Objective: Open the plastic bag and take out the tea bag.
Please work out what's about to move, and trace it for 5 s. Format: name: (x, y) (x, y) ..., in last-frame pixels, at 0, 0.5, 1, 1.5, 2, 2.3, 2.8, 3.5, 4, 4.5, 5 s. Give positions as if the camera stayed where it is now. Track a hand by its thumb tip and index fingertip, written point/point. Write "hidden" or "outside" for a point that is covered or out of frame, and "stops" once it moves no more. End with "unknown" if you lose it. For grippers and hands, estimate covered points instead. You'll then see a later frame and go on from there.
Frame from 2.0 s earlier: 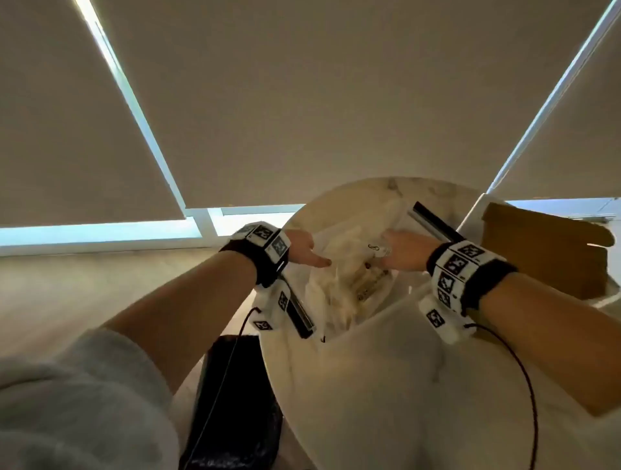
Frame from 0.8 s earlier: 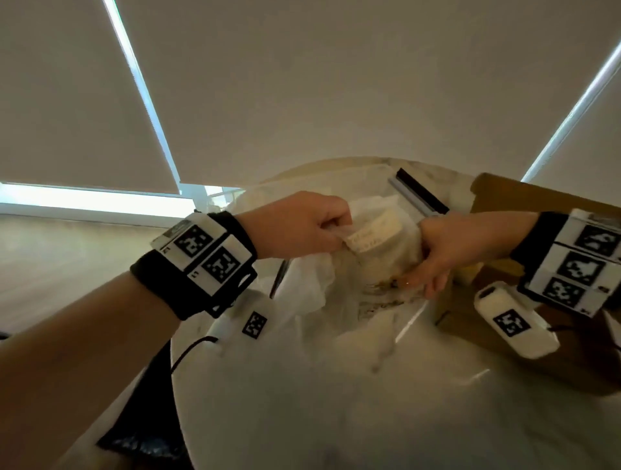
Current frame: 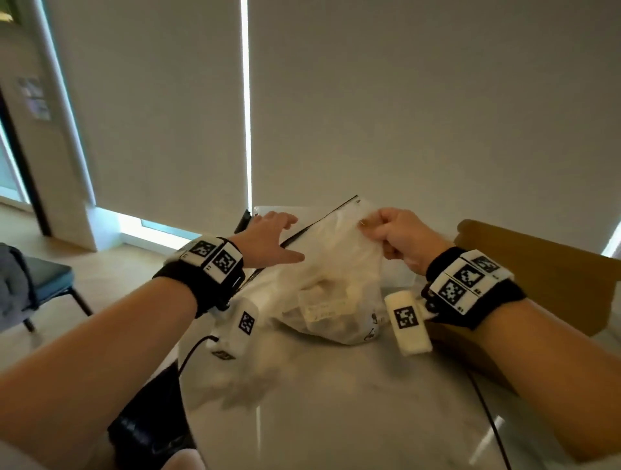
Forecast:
translucent plastic zip bag: (330, 281) (337, 273) (329, 264) (346, 262) (334, 253) (329, 247) (339, 252) (347, 271) (329, 296) (331, 292) (348, 306)
left hand: (304, 256)/(297, 223) (279, 219)/(276, 222) (322, 179)/(325, 170) (343, 177)/(345, 176) (285, 169)/(288, 164) (307, 158)/(308, 143) (346, 170)/(342, 169) (352, 242)/(342, 236) (308, 286)/(297, 273) (300, 287)/(309, 264) (334, 326)/(336, 279)
right hand: (358, 226)/(363, 228) (410, 245)/(415, 213) (349, 189)/(348, 193) (350, 174)/(350, 181) (394, 198)/(392, 201) (416, 194)/(412, 196) (407, 182)/(407, 165) (408, 209)/(389, 161) (356, 262)/(346, 262) (344, 301)/(356, 265) (354, 323)/(364, 288)

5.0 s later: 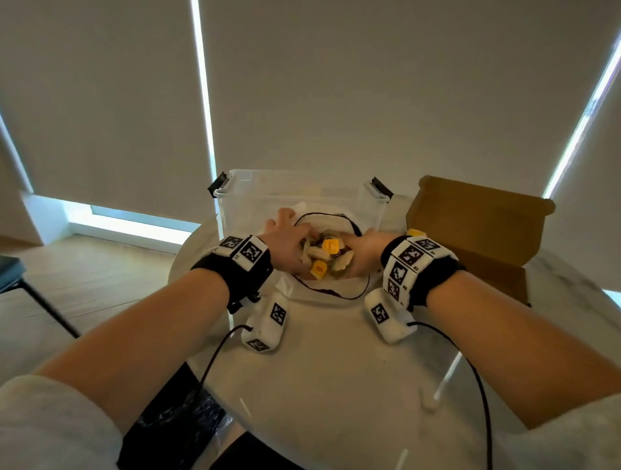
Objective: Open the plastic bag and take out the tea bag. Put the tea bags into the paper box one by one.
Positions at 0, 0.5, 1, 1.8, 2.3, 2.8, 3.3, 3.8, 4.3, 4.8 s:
translucent plastic zip bag: (328, 257) (352, 249) (337, 254) (307, 241) (314, 240) (296, 235) stops
brown paper box: (474, 242) (472, 243) (472, 251) (457, 245) stops
bunch of tea bags: hidden hidden hidden (297, 243) (313, 229) (375, 192) (414, 231) (397, 244) (371, 234) (371, 240)
tea bag with yellow tag: hidden hidden hidden hidden hidden hidden hidden (418, 226) (432, 234) (462, 226)
left hand: (316, 275)/(315, 235) (368, 271)/(371, 219) (352, 284)/(349, 239) (296, 272)/(295, 199) (304, 267)/(301, 202) (358, 156)/(372, 166) (424, 208)/(433, 215) (414, 241)/(415, 222) (380, 209)/(383, 209) (386, 207)/(384, 218)
right hand: (334, 271)/(340, 242) (432, 280)/(427, 278) (449, 297)/(453, 299) (299, 251)/(303, 239) (315, 223)/(315, 221) (388, 187)/(387, 179) (418, 228)/(413, 217) (420, 222)/(417, 221) (441, 234)/(438, 213) (466, 222)/(465, 203)

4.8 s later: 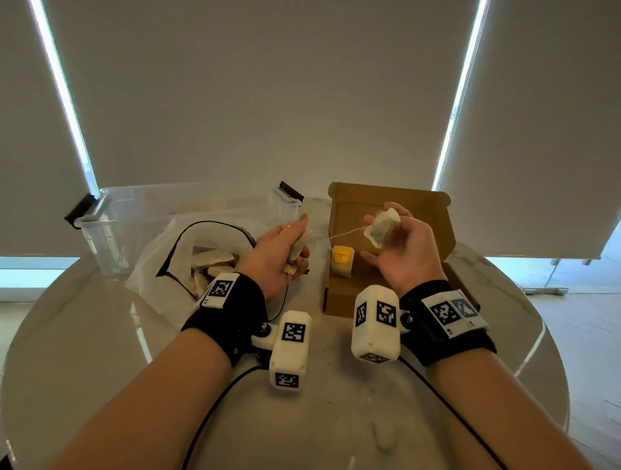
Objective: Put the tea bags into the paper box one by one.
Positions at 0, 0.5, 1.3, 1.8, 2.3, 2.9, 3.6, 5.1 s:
bunch of tea bags: (294, 255) (282, 227) (315, 268) (311, 273) (308, 264) (298, 261) (298, 247) (303, 257)
tea bag with yellow tag: (382, 227) (374, 223) (342, 285) (342, 271) (334, 267) stops
tea bag with yellow tag: hidden hidden hidden hidden hidden (319, 237) (327, 231) (348, 249)
left hand: (305, 216)/(305, 229) (281, 189)/(287, 200) (336, 272)/(329, 261) (333, 276)/(323, 258) (326, 250)/(310, 243) (301, 210)/(318, 228) (318, 223)/(317, 226) (329, 252)/(325, 249)
right hand: (386, 222)/(382, 204) (386, 223)/(384, 208) (339, 294)/(342, 288) (343, 279)/(340, 270) (340, 259)/(340, 253) (328, 235)/(327, 231) (344, 231)/(332, 234) (347, 247)/(349, 241)

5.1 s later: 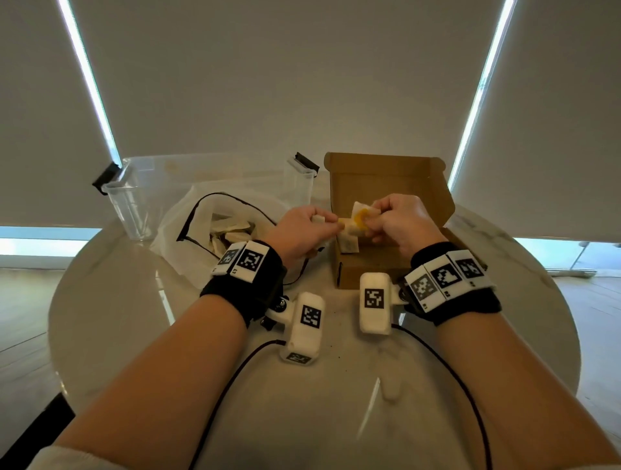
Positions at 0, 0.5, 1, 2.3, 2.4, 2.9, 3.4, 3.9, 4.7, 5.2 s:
bunch of tea bags: (316, 225) (319, 234) (311, 222) (305, 220) (299, 222) (311, 213) (288, 218) (284, 212) (318, 229) (307, 245)
tea bag with yellow tag: (362, 218) (345, 236) (344, 240) (344, 240) (344, 240) (344, 240) (344, 240) (344, 240) hidden hidden
tea bag with yellow tag: hidden hidden (325, 214) (343, 201) (347, 198) (344, 202) (372, 210) (366, 209) (354, 234) (343, 235)
left hand: (343, 220)/(339, 218) (345, 241)/(333, 226) (306, 185)/(328, 205) (315, 199)/(314, 197) (305, 199)/(308, 192) (342, 210)/(329, 213) (309, 210)/(319, 205) (308, 197)/(314, 192) (342, 239)/(336, 229) (328, 204)/(331, 228)
right hand: (361, 217)/(363, 210) (346, 242)/(345, 234) (332, 204)/(334, 213) (351, 196)/(346, 194) (356, 194)/(351, 192) (349, 193)/(343, 195) (376, 213)/(374, 193) (369, 202)/(368, 203) (360, 236)/(357, 234) (349, 238)/(346, 234)

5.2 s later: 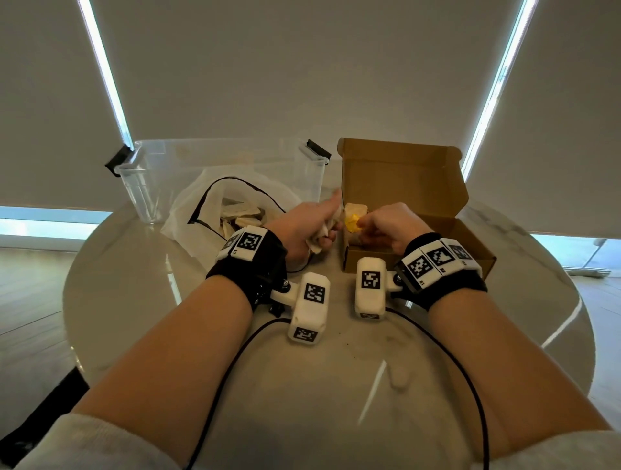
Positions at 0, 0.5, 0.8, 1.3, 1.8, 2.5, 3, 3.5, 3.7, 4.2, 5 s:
translucent plastic zip bag: (227, 213) (227, 213) (227, 213) (227, 213) (227, 213) (227, 213) (227, 213) (227, 213) (227, 213) (227, 213) (239, 209)
tea bag with yellow tag: hidden (341, 211) (357, 195) (361, 198) (358, 221) (359, 234) (359, 234) (359, 234) hidden hidden hidden
tea bag with yellow tag: hidden hidden hidden hidden (328, 231) (340, 204) (359, 197) (372, 210) (359, 227) (358, 232) (360, 234)
left hand: (341, 191)/(343, 215) (334, 177)/(350, 201) (349, 200)/(354, 190) (347, 184)/(349, 193) (335, 184)/(354, 212) (339, 186)/(348, 164) (357, 190)/(357, 190) (360, 230)/(355, 209) (356, 239)/(353, 209) (272, 172)/(292, 149) (222, 199)/(242, 164)
right hand: (360, 227)/(357, 223) (343, 205)/(345, 205) (362, 205)/(350, 205) (365, 199)/(363, 195) (359, 231)/(361, 225) (340, 195)/(336, 199) (362, 200)/(348, 203) (379, 209)/(376, 207) (366, 237)/(364, 238) (367, 214)/(357, 210) (244, 210)/(246, 210)

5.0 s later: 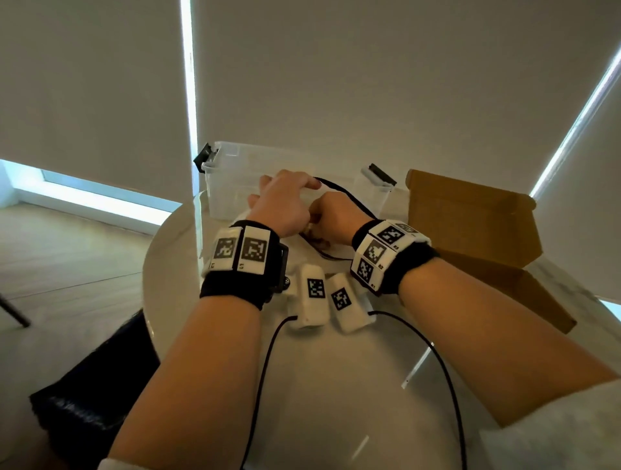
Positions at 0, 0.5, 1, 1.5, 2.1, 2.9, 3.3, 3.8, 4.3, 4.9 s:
translucent plastic zip bag: (320, 225) (349, 231) stops
tea bag with yellow tag: hidden (388, 200) (430, 227) (433, 226) (448, 214) (421, 239) (447, 241) (457, 251) (444, 277) (503, 269)
small bunch of tea bags: hidden hidden hidden (336, 224) (409, 185) (395, 250) (397, 238) (393, 254) (386, 265) (385, 262)
left hand: (296, 210)/(319, 180) (334, 193)/(362, 185) (328, 251)/(331, 234) (337, 201)/(346, 204) (396, 179)/(416, 172) (423, 220)/(428, 231) (409, 225)/(404, 232) (409, 237)/(420, 238) (417, 257)/(407, 250) (406, 250)/(402, 247)
right hand: (311, 224)/(311, 223) (386, 202)/(383, 200) (431, 226)/(429, 223) (434, 225)/(434, 222) (462, 212)/(452, 203) (435, 241)/(428, 230) (459, 248)/(449, 227) (455, 254)/(457, 245) (449, 285)/(446, 278) (509, 272)/(515, 268)

